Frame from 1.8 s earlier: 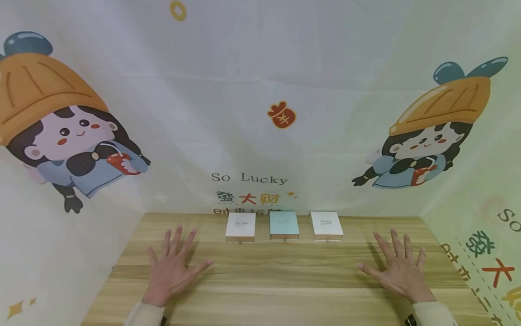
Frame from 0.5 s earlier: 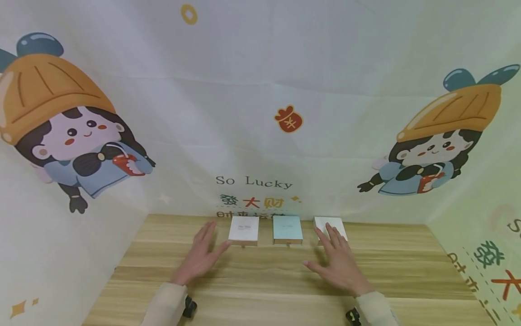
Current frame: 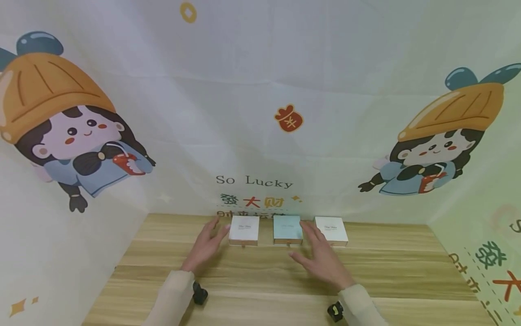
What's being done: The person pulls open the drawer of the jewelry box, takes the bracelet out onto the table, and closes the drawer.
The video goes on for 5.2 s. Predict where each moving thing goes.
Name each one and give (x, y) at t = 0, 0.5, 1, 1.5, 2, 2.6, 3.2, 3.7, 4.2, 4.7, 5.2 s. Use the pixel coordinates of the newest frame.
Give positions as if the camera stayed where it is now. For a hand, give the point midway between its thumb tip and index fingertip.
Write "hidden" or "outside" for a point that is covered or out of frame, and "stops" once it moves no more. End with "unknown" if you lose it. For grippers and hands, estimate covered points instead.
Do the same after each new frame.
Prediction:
white jewelry box with drawer: (244, 230) (244, 230) (244, 230) (244, 230) (244, 230) (244, 230) (241, 237) (237, 244) (235, 252) (232, 259) (231, 262)
left hand: (220, 214) (224, 209) (228, 209) (231, 211) (231, 212) (231, 213) (223, 222) (219, 235) (218, 247) (217, 258) (216, 261)
right hand: (287, 231) (272, 227) (257, 232) (253, 231) (251, 232) (251, 233) (251, 235) (251, 235) (249, 237) (245, 238) (242, 240)

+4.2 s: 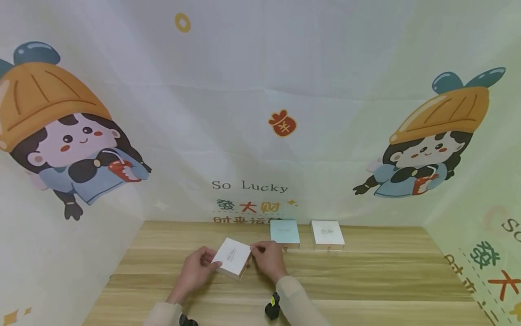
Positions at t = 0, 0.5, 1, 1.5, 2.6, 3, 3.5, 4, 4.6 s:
white jewelry box with drawer: (232, 257) (229, 264) (228, 267) (229, 268) (236, 268) stops
left hand: (215, 252) (214, 264) (213, 267) (219, 252) (235, 259) stops
right hand: (246, 242) (242, 243) (239, 245) (240, 245) (240, 259) (240, 262) (241, 262) (246, 264) (248, 264)

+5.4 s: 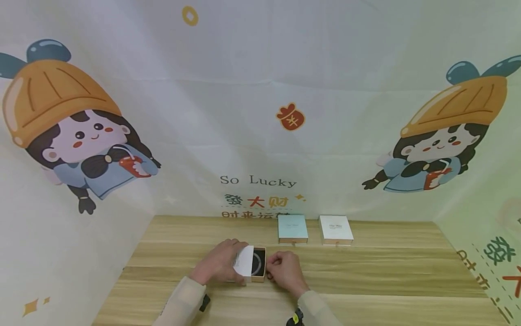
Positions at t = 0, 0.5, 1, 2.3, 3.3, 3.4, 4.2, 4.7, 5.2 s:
right hand: (261, 258) (264, 259) (266, 259) (272, 260) (275, 258) (275, 258) (279, 258) (280, 254) (274, 252)

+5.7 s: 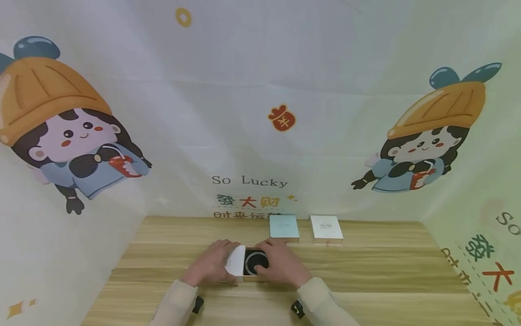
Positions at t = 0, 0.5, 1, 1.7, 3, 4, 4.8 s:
pale bangle bracelet: (256, 263) (251, 263) (249, 262) (250, 260) (241, 288) hidden (248, 322)
right hand: (250, 250) (244, 251) (245, 256) (243, 256) (236, 280) (228, 318) (232, 303)

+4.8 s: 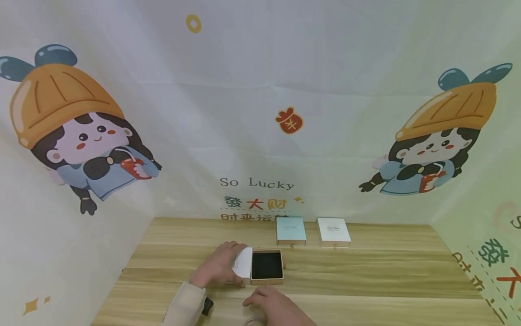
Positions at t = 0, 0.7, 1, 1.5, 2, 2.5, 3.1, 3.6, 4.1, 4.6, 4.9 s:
right hand: (240, 304) (264, 260) (274, 249) (280, 253) (277, 257) stops

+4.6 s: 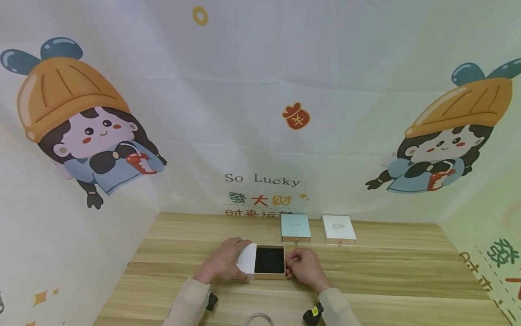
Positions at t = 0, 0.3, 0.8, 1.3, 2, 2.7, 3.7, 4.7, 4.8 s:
right hand: (279, 254) (277, 255) (277, 255) (274, 256) (272, 256) (268, 255) (256, 255) stops

